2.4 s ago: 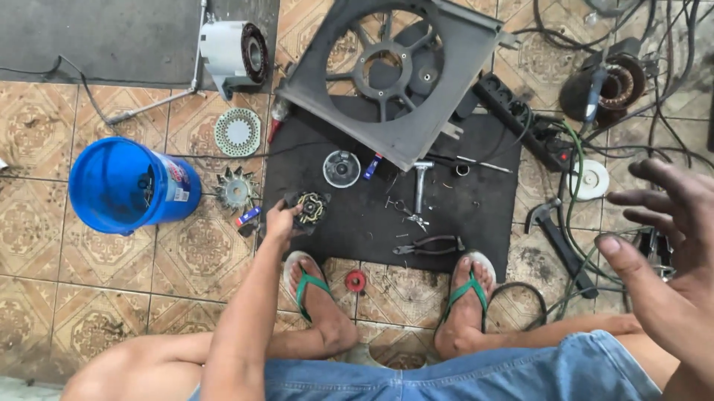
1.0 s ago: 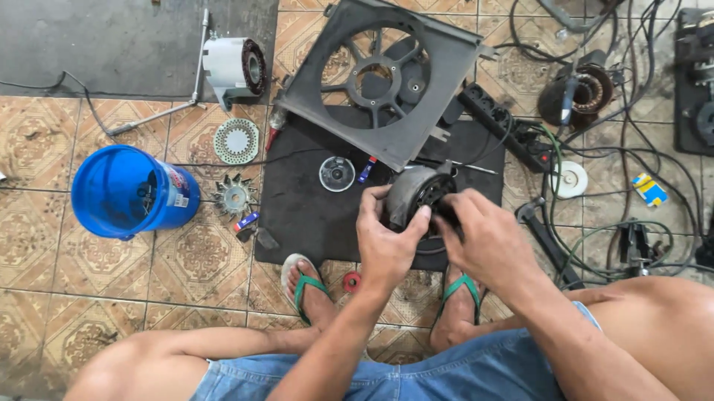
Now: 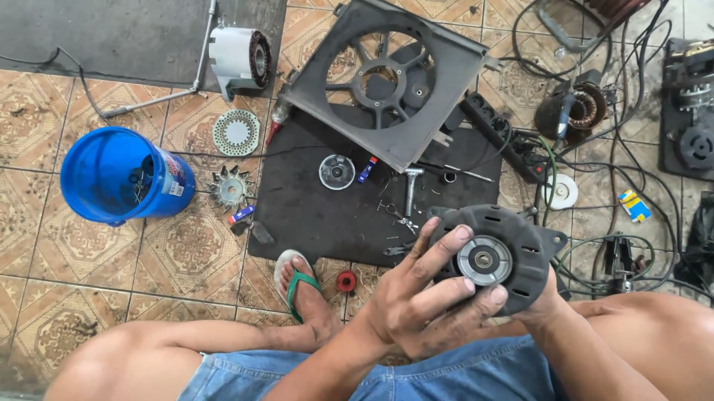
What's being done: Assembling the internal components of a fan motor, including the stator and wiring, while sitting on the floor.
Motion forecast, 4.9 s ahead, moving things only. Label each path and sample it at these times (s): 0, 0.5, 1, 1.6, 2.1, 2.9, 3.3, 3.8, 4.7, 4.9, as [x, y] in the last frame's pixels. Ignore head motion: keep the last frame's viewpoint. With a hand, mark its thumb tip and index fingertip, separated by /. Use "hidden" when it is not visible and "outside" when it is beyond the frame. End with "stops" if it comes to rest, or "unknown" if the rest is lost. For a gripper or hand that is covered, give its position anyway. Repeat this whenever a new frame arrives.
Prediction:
black motor end plate with brushes and wiring: [491, 256] [449, 226] [339, 194] [295, 209] [300, 199] stops
round silver metal motor cover: [337, 172] [337, 172] [337, 172] [337, 172] [348, 164] [451, 196] [399, 218] [369, 182] [393, 204] [417, 232]
left hand: [492, 296]/[501, 293] [461, 265]/[428, 218] [331, 196]/[325, 195] [274, 210]/[265, 213] [353, 186]/[324, 160] [411, 241]/[435, 149] [376, 214]/[379, 187] [310, 215]/[299, 175] [352, 201]/[342, 181] [406, 231]/[407, 218]
right hand: [484, 250]/[482, 241] [470, 249]/[461, 238] [480, 237]/[472, 252] [504, 244]/[498, 231] [565, 222]/[566, 205] [449, 213]/[457, 175] [427, 228]/[429, 196] [400, 187]/[411, 178] [426, 196]/[425, 173] [452, 227]/[458, 197]

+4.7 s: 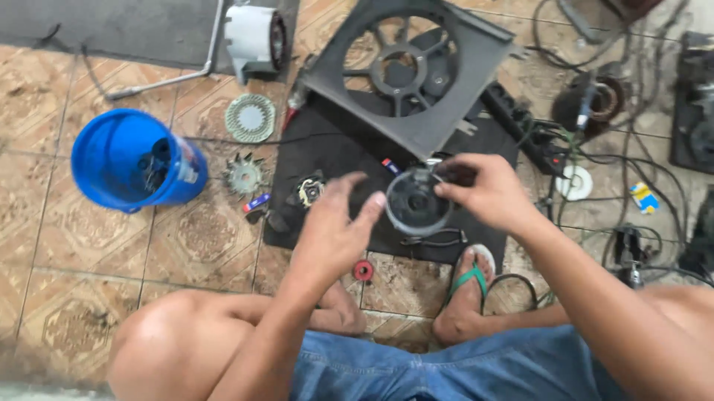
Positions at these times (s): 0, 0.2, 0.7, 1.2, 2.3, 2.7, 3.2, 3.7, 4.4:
round silver metal motor cover: [418, 202] [447, 228] [463, 191] [456, 184] [461, 177] [461, 182] [456, 203] [446, 210] [449, 214]
left hand: [378, 198]/[363, 179] [428, 229]/[426, 216] [440, 201]/[438, 190] [428, 193]/[435, 171] [431, 202]/[432, 166] [425, 204]/[428, 167] [429, 208]/[431, 185] [436, 212]/[428, 188] [438, 222]/[435, 198]
right hand: [441, 195]/[439, 172] [472, 225]/[477, 195] [469, 224]/[471, 204] [459, 242]/[459, 198] [462, 232]/[463, 178] [457, 228]/[466, 178] [460, 226]/[457, 205] [461, 216]/[469, 195] [472, 224]/[484, 190]

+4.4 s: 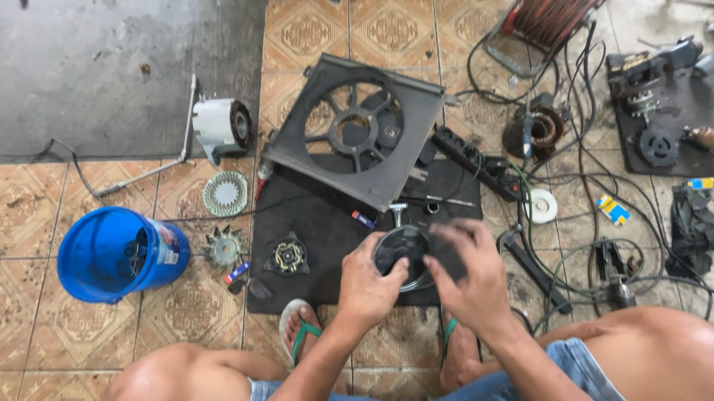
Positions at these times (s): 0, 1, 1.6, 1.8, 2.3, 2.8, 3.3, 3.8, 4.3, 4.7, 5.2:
round silver metal motor cover: [404, 257] [422, 260] [421, 259] [412, 265] [396, 254] [399, 262] [404, 260] [407, 264] [407, 266] [407, 270] [383, 262]
left hand: [401, 266]/[395, 243] [406, 268]/[411, 251] [410, 265]/[408, 254] [400, 253]/[411, 261] [382, 244]/[394, 243] [397, 254]/[393, 245] [393, 256]/[388, 246] [406, 265]/[395, 252] [399, 263]/[396, 253] [403, 263]/[398, 257] [382, 249]/[380, 249]
right hand: [430, 264]/[433, 230] [423, 275]/[426, 248] [426, 277]/[425, 246] [414, 272]/[424, 249] [420, 268]/[425, 242] [422, 265]/[427, 239] [429, 253]/[432, 236] [417, 263]/[424, 236] [418, 266]/[425, 237] [416, 268]/[420, 242] [496, 253]/[496, 224]

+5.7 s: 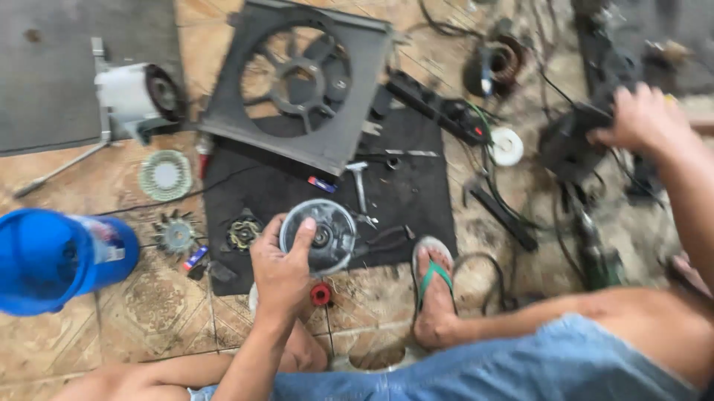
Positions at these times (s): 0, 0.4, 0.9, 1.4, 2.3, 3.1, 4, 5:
black motor end plate with brushes and wiring: [242, 232] [242, 232] [242, 232] [242, 232] [242, 232] [228, 162] [210, 184] [210, 184]
round silver metal motor cover: [319, 236] [252, 257] [218, 266] [145, 294] [75, 352] [98, 338] [275, 258] [275, 257]
dark steel anvil block: [582, 139] [566, 146] [559, 151] [547, 158] [230, 238] [193, 245] [274, 242] [293, 229]
left hand: [309, 226]/[310, 222] [240, 249]/[239, 243] [211, 257]/[207, 255] [140, 286]/[132, 278] [67, 356]/[51, 342] [94, 337]/[81, 325] [268, 261]/[260, 257] [273, 264]/[285, 282]
right hand: [595, 139]/[627, 106] [590, 137]/[601, 128] unknown

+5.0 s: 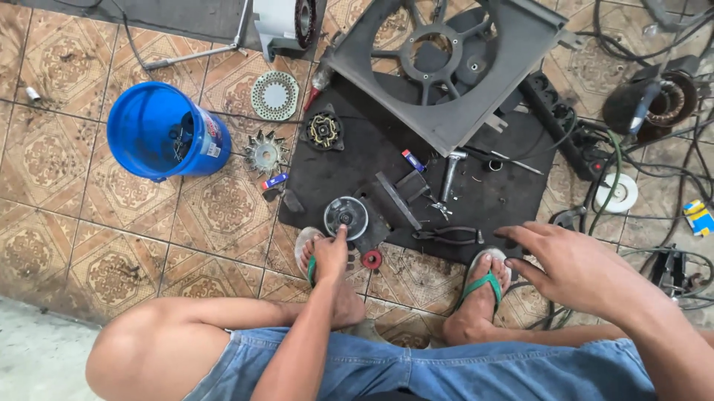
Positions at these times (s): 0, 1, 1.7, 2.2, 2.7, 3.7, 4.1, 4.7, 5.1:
T-handle socket wrench: hidden hidden outside outside [501, 210] [456, 273] [423, 251] [419, 264] [420, 236]
black-handled claw hammer: [569, 221] [569, 221] [569, 221] [569, 221] [569, 221] [569, 221] [569, 221] [576, 243] [549, 222]
left hand: [342, 225]/[345, 245] [277, 203]/[280, 188] [295, 213]/[298, 198] [385, 228]/[387, 197] [446, 255]/[446, 229] [422, 246]/[434, 244] [421, 255]/[425, 258] [408, 254]/[410, 252] [411, 222]/[405, 224]
right hand: [519, 264]/[506, 232] outside unknown

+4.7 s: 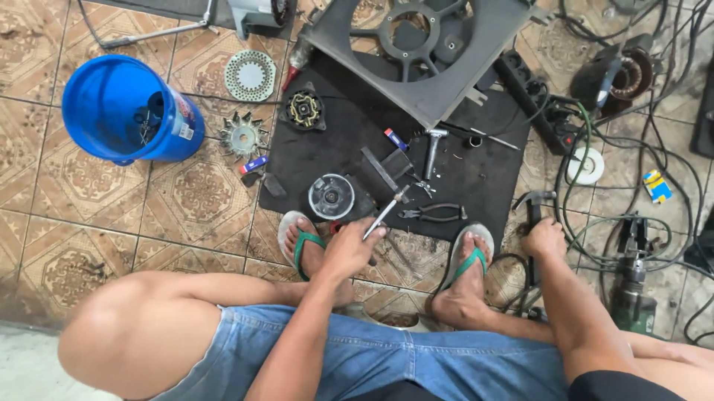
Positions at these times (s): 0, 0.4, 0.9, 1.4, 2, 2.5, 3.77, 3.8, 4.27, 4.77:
T-handle socket wrench: [390, 239] [391, 213] [405, 225] [404, 227] [404, 233] [400, 230] [422, 227] [423, 228] [416, 219] [422, 222]
black-handled claw hammer: [534, 217] [508, 197] [466, 158] [409, 190] [408, 210] [433, 185] [440, 171] [438, 173] [400, 202] [397, 199]
left hand: [380, 232]/[382, 230] [382, 200]/[376, 205] [378, 201]/[378, 203] [377, 204]/[382, 210] [377, 204]/[378, 207] [375, 203]/[377, 208] [375, 200]/[384, 209] [377, 201]/[383, 211] [379, 199]/[378, 217] [380, 198]/[378, 216]
right hand: [527, 236]/[550, 225] [514, 212]/[523, 203] [476, 176]/[477, 168] [430, 204]/[438, 184] [428, 197]/[436, 188] [449, 183]/[452, 182] [448, 181]/[466, 184] [447, 182]/[464, 185] [424, 203]/[437, 197] [419, 206]/[431, 204]

